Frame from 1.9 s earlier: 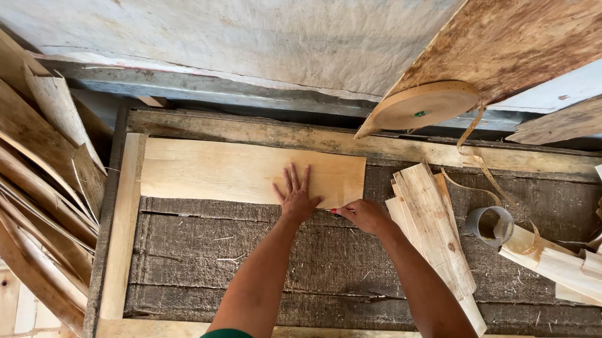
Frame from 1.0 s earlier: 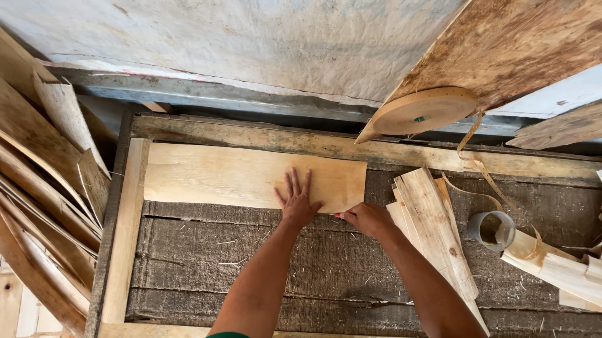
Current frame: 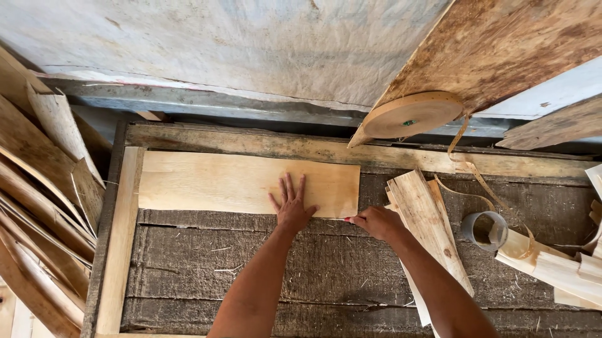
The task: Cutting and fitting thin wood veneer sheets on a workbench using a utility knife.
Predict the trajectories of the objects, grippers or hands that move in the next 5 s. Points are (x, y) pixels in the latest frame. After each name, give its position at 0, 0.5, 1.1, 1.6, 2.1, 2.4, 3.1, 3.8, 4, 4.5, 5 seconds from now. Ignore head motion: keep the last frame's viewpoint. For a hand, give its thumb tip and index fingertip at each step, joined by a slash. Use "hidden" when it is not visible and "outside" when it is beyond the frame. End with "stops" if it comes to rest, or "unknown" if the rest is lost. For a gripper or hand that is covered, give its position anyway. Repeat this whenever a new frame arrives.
red utility knife: (349, 220) (356, 221) (362, 221) (379, 223) (353, 221) (371, 220) (361, 226) (357, 222) (357, 220) (361, 219) (363, 219)
thin veneer sliver: hidden (337, 220) (337, 220) (337, 220) (337, 220) (358, 221) (332, 251) stops
right hand: (350, 221)/(359, 226) (357, 222)/(368, 230) (366, 222)/(372, 227) (380, 222)/(391, 230) (354, 227)/(353, 217) (364, 224)/(364, 222) (365, 230)/(369, 232) (359, 223)/(366, 227) (358, 221)/(368, 228) (361, 222)/(372, 228) (365, 222)/(374, 226)

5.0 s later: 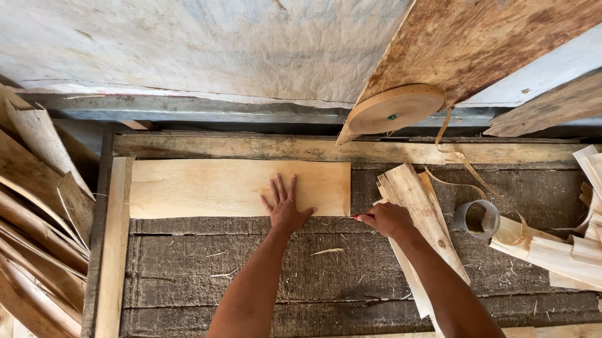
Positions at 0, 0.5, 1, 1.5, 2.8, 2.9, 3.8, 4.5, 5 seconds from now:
red utility knife: (357, 217) (371, 219) (336, 244) (330, 246) (333, 232) (329, 247) (263, 298) (202, 227) (197, 219)
thin veneer sliver: (328, 251) (328, 251) (323, 251) (317, 250) (315, 230) (311, 250) hidden hidden hidden
left hand: (316, 211)/(293, 175) (317, 211)/(294, 174) (307, 208)/(293, 176) (306, 217)/(291, 178) (250, 223)/(231, 206) (250, 233)/(235, 216) (197, 294)/(196, 287) (157, 244)/(157, 230) (168, 223)/(170, 203)
right hand: (359, 220)/(369, 223) (370, 220)/(385, 228) (331, 249)/(336, 243) (329, 250)/(333, 243) (323, 237)/(326, 238) (320, 255)/(323, 256) (258, 312)/(257, 297) (198, 238)/(204, 232) (196, 226)/(198, 214)

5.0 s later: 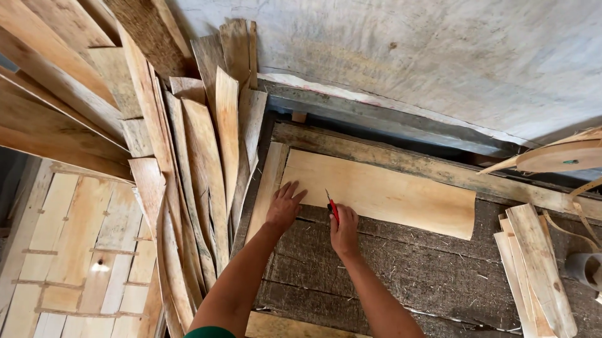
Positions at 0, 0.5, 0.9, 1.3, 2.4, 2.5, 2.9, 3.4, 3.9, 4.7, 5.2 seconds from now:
red utility knife: (333, 208) (335, 209) (314, 209) (307, 206) (295, 205) stops
left hand: (299, 207)/(305, 190) (296, 197)/(301, 193) (297, 203)/(298, 196) (299, 202)/(301, 197) (299, 202)/(297, 200) (298, 202)/(297, 200) (299, 204)/(298, 200) (297, 201)/(293, 193) stops
right hand: (331, 214)/(334, 205) (334, 213)/(335, 202) (317, 214)/(313, 206) (309, 213)/(305, 203) (299, 210)/(294, 200) stops

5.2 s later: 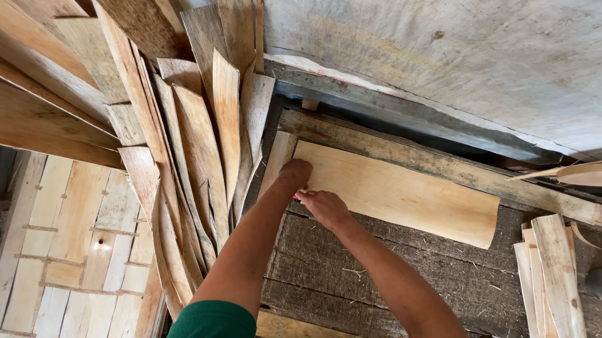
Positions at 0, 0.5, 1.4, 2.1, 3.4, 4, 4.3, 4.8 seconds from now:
red utility knife: (299, 196) (301, 196) (319, 196) (306, 201) (311, 202) (317, 204) (321, 205) (327, 206)
right hand: (308, 204)/(296, 191) (314, 206)/(304, 192) (325, 206)/(318, 191) (311, 211)/(305, 194) (320, 211)/(313, 196) (325, 213)/(319, 198) (330, 214)/(323, 199) (337, 216)/(329, 199)

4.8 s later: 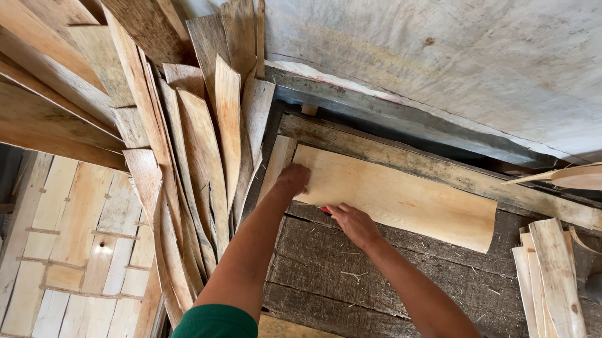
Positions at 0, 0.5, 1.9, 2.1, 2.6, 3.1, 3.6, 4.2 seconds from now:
red utility knife: (326, 209) (341, 214) (324, 206) (322, 206) (321, 204) (323, 204) (318, 204) (316, 203)
right hand: (336, 219)/(329, 203) (349, 224)/(340, 208) (332, 211)/(325, 201) (330, 213)/(323, 201) (330, 213)/(322, 200) (337, 210)/(323, 198) (328, 210)/(318, 198) (326, 210)/(317, 197)

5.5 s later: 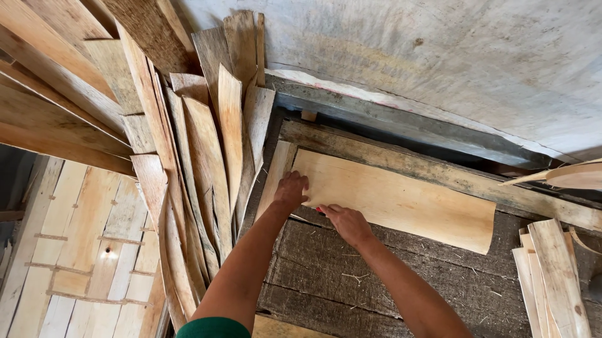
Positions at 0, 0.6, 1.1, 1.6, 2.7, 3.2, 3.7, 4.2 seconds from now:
red utility knife: (320, 209) (330, 210) (354, 215) (312, 215) (333, 236) (339, 273) (386, 298) (504, 321)
left hand: (307, 201)/(304, 190) (307, 200)/(305, 188) (307, 197)/(305, 186) (289, 226)/(291, 215) (296, 231)/(297, 224) (320, 281)/(320, 275) (348, 290)/(346, 284) (432, 315)/(434, 285)
right hand: (331, 216)/(321, 204) (343, 218)/(331, 204) (359, 225)/(353, 211) (311, 220)/(310, 210) (328, 241)/(334, 241) (331, 280)/(335, 276) (376, 302)/(383, 312) (498, 320)/(509, 313)

